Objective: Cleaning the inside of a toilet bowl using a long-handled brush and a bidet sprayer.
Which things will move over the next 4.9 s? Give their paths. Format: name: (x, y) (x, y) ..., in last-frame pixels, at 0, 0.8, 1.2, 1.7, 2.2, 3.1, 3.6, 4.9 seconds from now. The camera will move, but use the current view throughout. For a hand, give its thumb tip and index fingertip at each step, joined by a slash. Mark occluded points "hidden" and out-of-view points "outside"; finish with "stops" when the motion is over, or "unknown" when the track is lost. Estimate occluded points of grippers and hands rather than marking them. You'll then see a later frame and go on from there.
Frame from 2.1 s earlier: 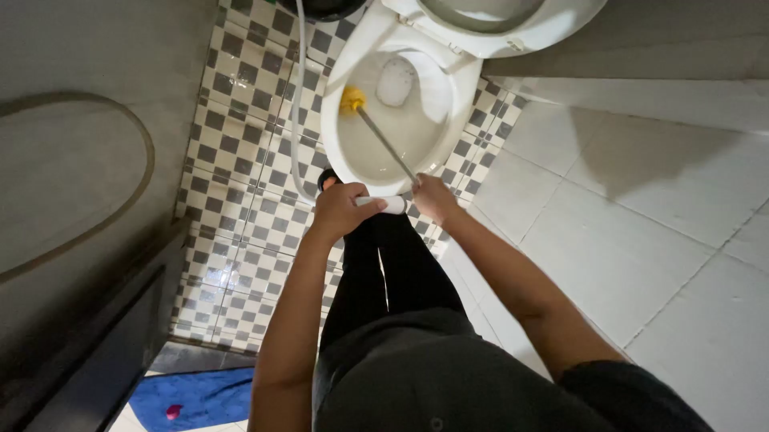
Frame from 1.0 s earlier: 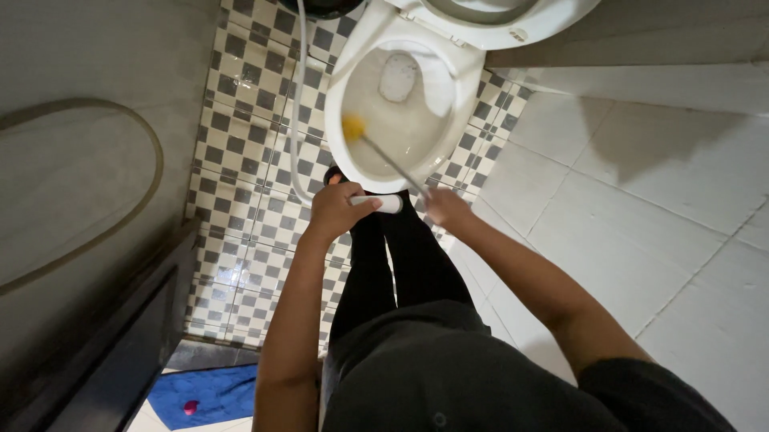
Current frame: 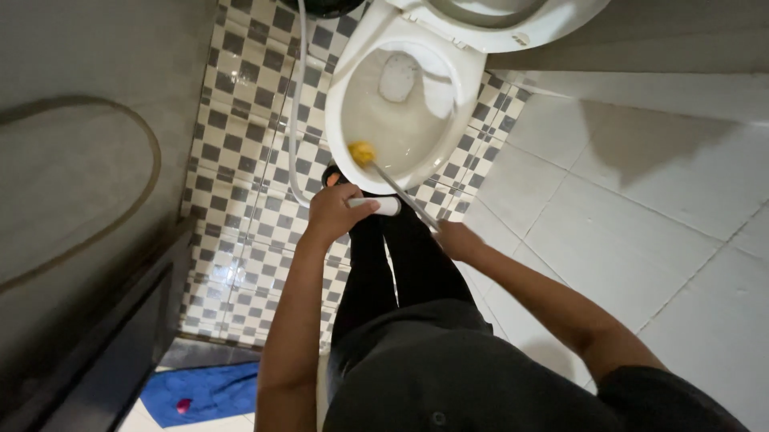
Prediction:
long-handled toilet brush with yellow head: (400, 192) (425, 194) (470, 127) (470, 116) (468, 116) (387, 140) (375, 156) (428, 184)
left hand: (377, 206)/(359, 206) (380, 205)/(359, 207) (385, 208)/(364, 209) (382, 207)/(361, 210) (378, 209)/(357, 211) (367, 202)/(355, 205) (358, 193)/(347, 198) (375, 187)/(366, 187)
right hand: (433, 234)/(440, 230) (465, 230)/(467, 220) (517, 169)/(512, 144) (509, 160)/(508, 139) (502, 162)/(502, 148) (412, 184)/(414, 197) (397, 192)/(401, 212) (468, 213)/(479, 225)

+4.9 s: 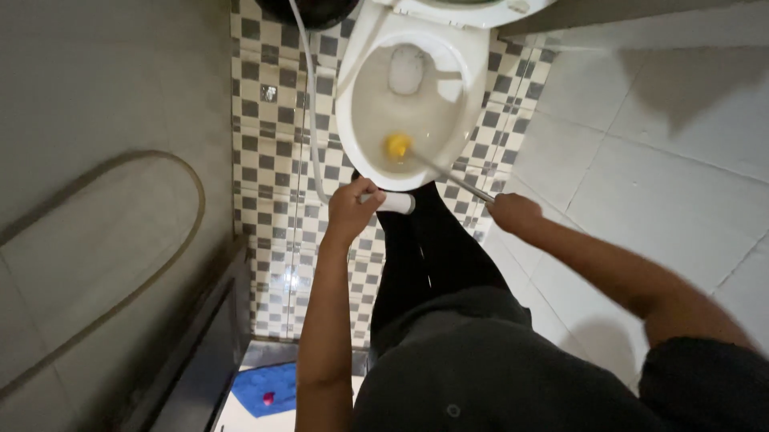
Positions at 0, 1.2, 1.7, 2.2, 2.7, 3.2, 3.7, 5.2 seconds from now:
long-handled toilet brush with yellow head: (447, 176) (405, 118) (387, 137) (390, 172) (389, 183) (456, 148) (463, 142) (419, 147)
white bidet sprayer with hose: (382, 200) (382, 197) (377, 196) (382, 195) (386, 188) (387, 186) (392, 168) (367, 54)
left hand: (383, 194)/(376, 194) (379, 189)/(375, 189) (373, 187)/(373, 188) (379, 185)/(380, 184) (380, 178)/(385, 181) (382, 174)/(384, 178) (386, 152)/(392, 157) (376, 15)/(371, 70)
right hand: (492, 200)/(506, 210) (413, 154)/(416, 176) (401, 188)/(399, 174) (402, 206)/(409, 227) (399, 219)/(402, 233) (457, 190)/(455, 197) (468, 184)/(459, 196) (401, 175)/(391, 178)

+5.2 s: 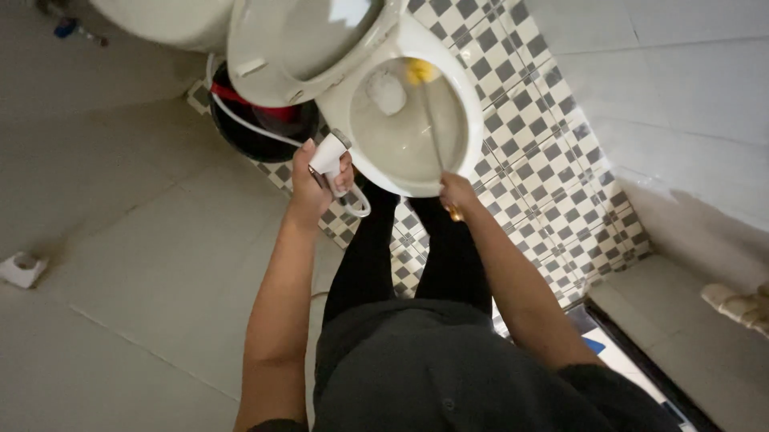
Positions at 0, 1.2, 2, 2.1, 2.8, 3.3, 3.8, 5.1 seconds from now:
long-handled toilet brush with yellow head: (435, 140) (455, 180) (430, 161) (428, 156) (429, 146) (434, 155) (395, 185) (413, 190)
white bidet sprayer with hose: (326, 161) (400, 159) (368, 153) (374, 153) (370, 153) (312, 132) (297, 153) (331, 160)
left hand: (306, 139)/(338, 163) (398, 140)/(401, 166) (370, 153)/(358, 144) (368, 131)/(363, 169) (365, 135)/(361, 167) (300, 108)/(309, 147) (282, 132)/(290, 171) (324, 136)/(322, 171)
right hand: (443, 172)/(438, 182) (454, 224)/(450, 233) (420, 196)/(413, 209) (419, 187)/(412, 200) (425, 175)/(418, 188) (425, 199)/(425, 207) (407, 227)/(414, 225) (430, 223)/(435, 222)

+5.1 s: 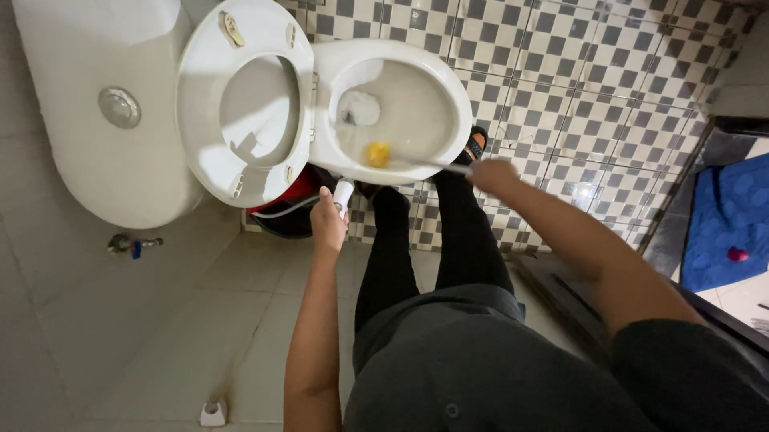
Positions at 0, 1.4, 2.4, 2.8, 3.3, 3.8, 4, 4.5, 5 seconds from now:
long-handled toilet brush with yellow head: (433, 164) (456, 129) (476, 146) (483, 152) (387, 179) (369, 173) (369, 187) (425, 153) (421, 114)
white bidet sprayer with hose: (341, 198) (388, 205) (394, 202) (384, 203) (355, 193) (320, 202) (317, 204) (333, 195) (369, 160)
left hand: (321, 187)/(343, 211) (379, 195)/(382, 218) (382, 190)/(387, 212) (373, 191)/(381, 216) (342, 183)/(358, 206) (295, 191)/(326, 205) (296, 192)/(324, 203) (314, 182)/(336, 195) (354, 152)/(370, 173)
right hand: (468, 179)/(472, 175) (483, 165)/(488, 173) (520, 174)/(530, 178) (513, 177)/(529, 193) (417, 216)/(418, 218) (385, 203)/(387, 205) (386, 214)/(389, 221) (447, 177)/(448, 183) (453, 147)/(455, 151)

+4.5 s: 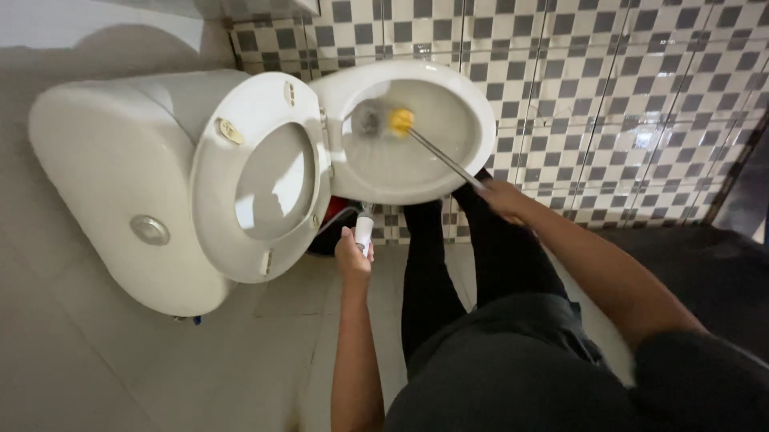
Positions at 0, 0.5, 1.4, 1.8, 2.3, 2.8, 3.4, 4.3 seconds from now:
long-handled toilet brush with yellow head: (451, 164) (441, 128) (486, 144) (505, 171) (474, 179) (441, 170) (457, 177) (459, 196)
white bidet sprayer with hose: (363, 234) (393, 204) (430, 179) (431, 174) (393, 211) (376, 214) (381, 209) (387, 219)
left hand: (342, 226)/(366, 231) (376, 200)/(395, 216) (417, 173)/(422, 195) (424, 180)/(427, 181) (392, 215)/(387, 223) (370, 215)/(371, 231) (374, 207)/(377, 227) (383, 215)/(384, 229)
right hand: (478, 189)/(480, 191) (481, 159)/(483, 160) (514, 178)/(509, 188) (539, 217)/(534, 226) (486, 224)/(482, 238) (448, 207)/(446, 218) (459, 219)/(458, 227) (459, 228)/(453, 237)

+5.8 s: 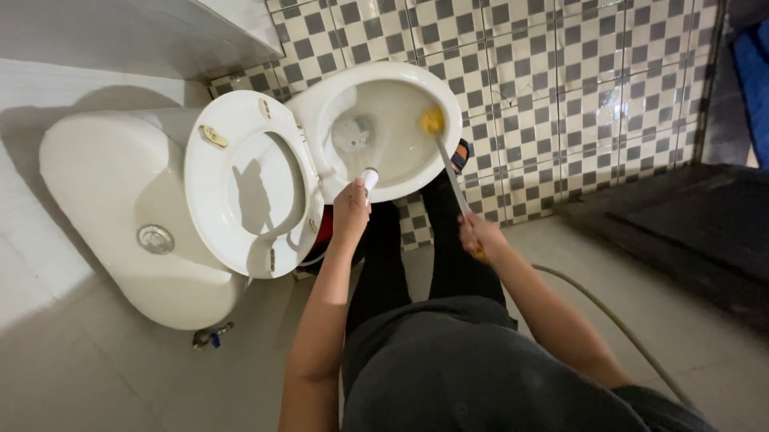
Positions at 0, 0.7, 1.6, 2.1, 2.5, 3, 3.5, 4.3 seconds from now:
long-handled toilet brush with yellow head: (454, 182) (401, 131) (450, 145) (471, 162) (378, 163) (374, 148) (381, 154) (394, 160)
white bidet sprayer with hose: (367, 184) (399, 204) (341, 183) (365, 190) (346, 200) (334, 217) (343, 209) (350, 203)
left hand: (359, 178)/(367, 199) (393, 204)/(393, 221) (333, 184)/(347, 194) (356, 187)/(368, 204) (336, 200)/(349, 216) (322, 214)/(337, 233) (332, 209)/(345, 226) (342, 204)/(355, 220)
right hand: (467, 211)/(462, 221) (414, 148)/(411, 158) (478, 178)/(478, 182) (501, 200)/(500, 210) (405, 193)/(407, 191) (403, 159)/(416, 161) (412, 170)/(420, 171) (430, 177)/(431, 174)

